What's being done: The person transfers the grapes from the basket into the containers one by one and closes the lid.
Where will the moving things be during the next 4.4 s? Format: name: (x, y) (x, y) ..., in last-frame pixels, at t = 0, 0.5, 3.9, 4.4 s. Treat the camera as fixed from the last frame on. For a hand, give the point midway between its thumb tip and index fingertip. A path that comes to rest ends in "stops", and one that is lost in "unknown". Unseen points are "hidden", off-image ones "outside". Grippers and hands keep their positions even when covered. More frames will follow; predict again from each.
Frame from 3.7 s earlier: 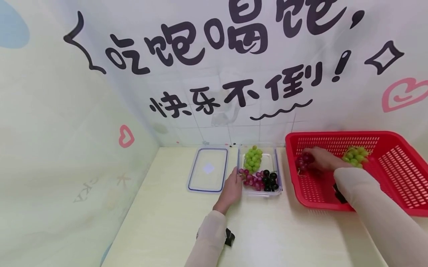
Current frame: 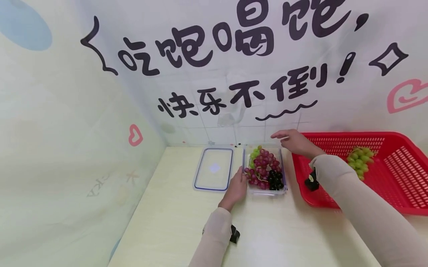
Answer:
green grape bunch: (360, 161) (360, 161) (350, 155) (317, 140)
right hand: (270, 140) (301, 135) (341, 145) (310, 126)

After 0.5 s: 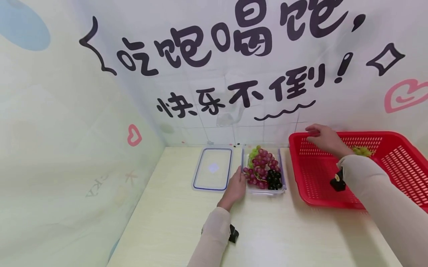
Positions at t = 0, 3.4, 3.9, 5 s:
green grape bunch: (361, 154) (347, 155) (314, 139) (261, 151)
right hand: (299, 135) (339, 145) (308, 126) (257, 137)

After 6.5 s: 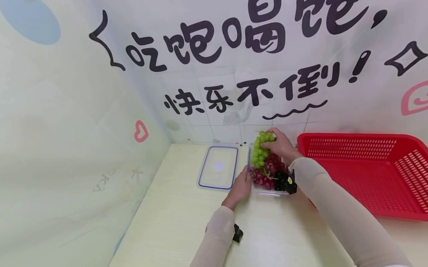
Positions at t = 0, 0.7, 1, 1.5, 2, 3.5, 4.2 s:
right hand: (257, 138) (264, 149) (264, 145) (266, 146) (264, 140) (258, 146) (259, 145)

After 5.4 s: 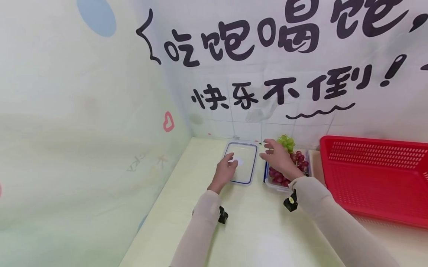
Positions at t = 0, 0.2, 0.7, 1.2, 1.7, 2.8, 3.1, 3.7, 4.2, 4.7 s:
clear lid with blue rim: (240, 162) (240, 162) (240, 162) (237, 163) (237, 164) (230, 164) (231, 161) (235, 158) (241, 155) (244, 151)
left hand: (229, 156) (225, 155) (216, 154) (214, 157) (214, 159) (209, 163) (208, 162) (212, 156) (216, 155) (218, 151)
right hand: (256, 147) (252, 151) (244, 161) (244, 164) (246, 167) (244, 163) (244, 160) (249, 158) (255, 156) (258, 154)

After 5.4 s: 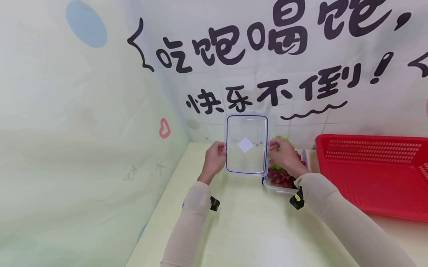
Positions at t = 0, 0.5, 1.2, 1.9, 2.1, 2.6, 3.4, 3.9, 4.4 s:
clear lid with blue rim: (247, 145) (250, 137) (259, 131) (266, 132) (267, 133) (273, 134) (280, 139) (282, 140) (278, 145)
left hand: (219, 147) (222, 143) (231, 140) (241, 137) (242, 138) (245, 139) (250, 139) (253, 141) (254, 146)
right hand: (262, 150) (267, 144) (279, 134) (286, 133) (288, 133) (291, 132) (299, 134) (302, 137) (296, 139)

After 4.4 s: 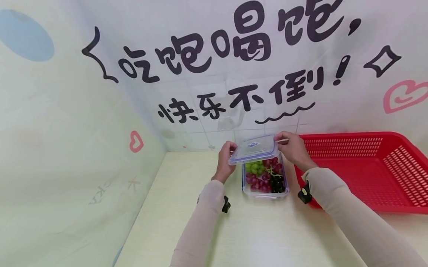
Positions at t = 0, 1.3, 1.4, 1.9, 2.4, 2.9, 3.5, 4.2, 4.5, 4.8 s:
clear lid with blue rim: (254, 149) (262, 161) (262, 162) (264, 162) (265, 162) (264, 162) stops
left hand: (231, 152) (242, 157) (243, 161) (244, 152) (243, 152) (244, 150) (243, 150) (241, 150) (239, 153) (242, 156)
right hand: (270, 143) (270, 149) (270, 149) (273, 151) (272, 150) (271, 150) (272, 150) (275, 151) stops

